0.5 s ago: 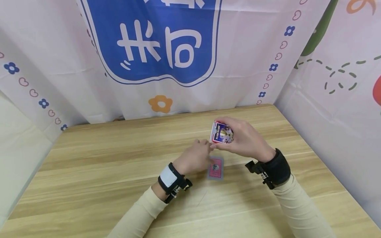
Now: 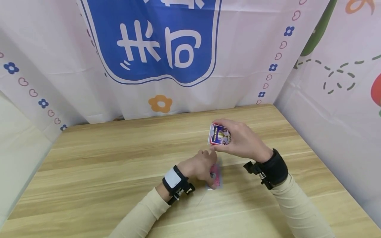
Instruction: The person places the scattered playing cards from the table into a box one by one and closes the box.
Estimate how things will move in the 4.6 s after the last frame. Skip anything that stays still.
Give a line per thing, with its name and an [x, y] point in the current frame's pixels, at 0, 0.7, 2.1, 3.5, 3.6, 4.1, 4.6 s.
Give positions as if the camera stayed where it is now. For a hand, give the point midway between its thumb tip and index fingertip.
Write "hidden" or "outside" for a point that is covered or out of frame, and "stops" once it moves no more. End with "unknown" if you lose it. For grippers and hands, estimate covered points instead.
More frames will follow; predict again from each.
red-backed playing card: [214, 176] [196, 116] [203, 127] [213, 131] [211, 133] hidden hidden
left hand: [210, 172] [191, 115] [197, 126] [200, 130] [204, 133] [202, 135] [210, 134]

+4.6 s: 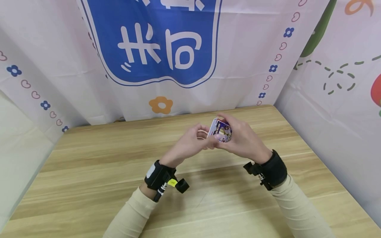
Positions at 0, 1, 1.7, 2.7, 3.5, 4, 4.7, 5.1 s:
purple playing card box: [221, 131] [209, 126] [206, 129] [205, 137] [207, 131] stops
left hand: [210, 135] [196, 112] [197, 114] [204, 122] [211, 131] stops
right hand: [209, 130] [217, 118] [214, 120] [211, 124] stops

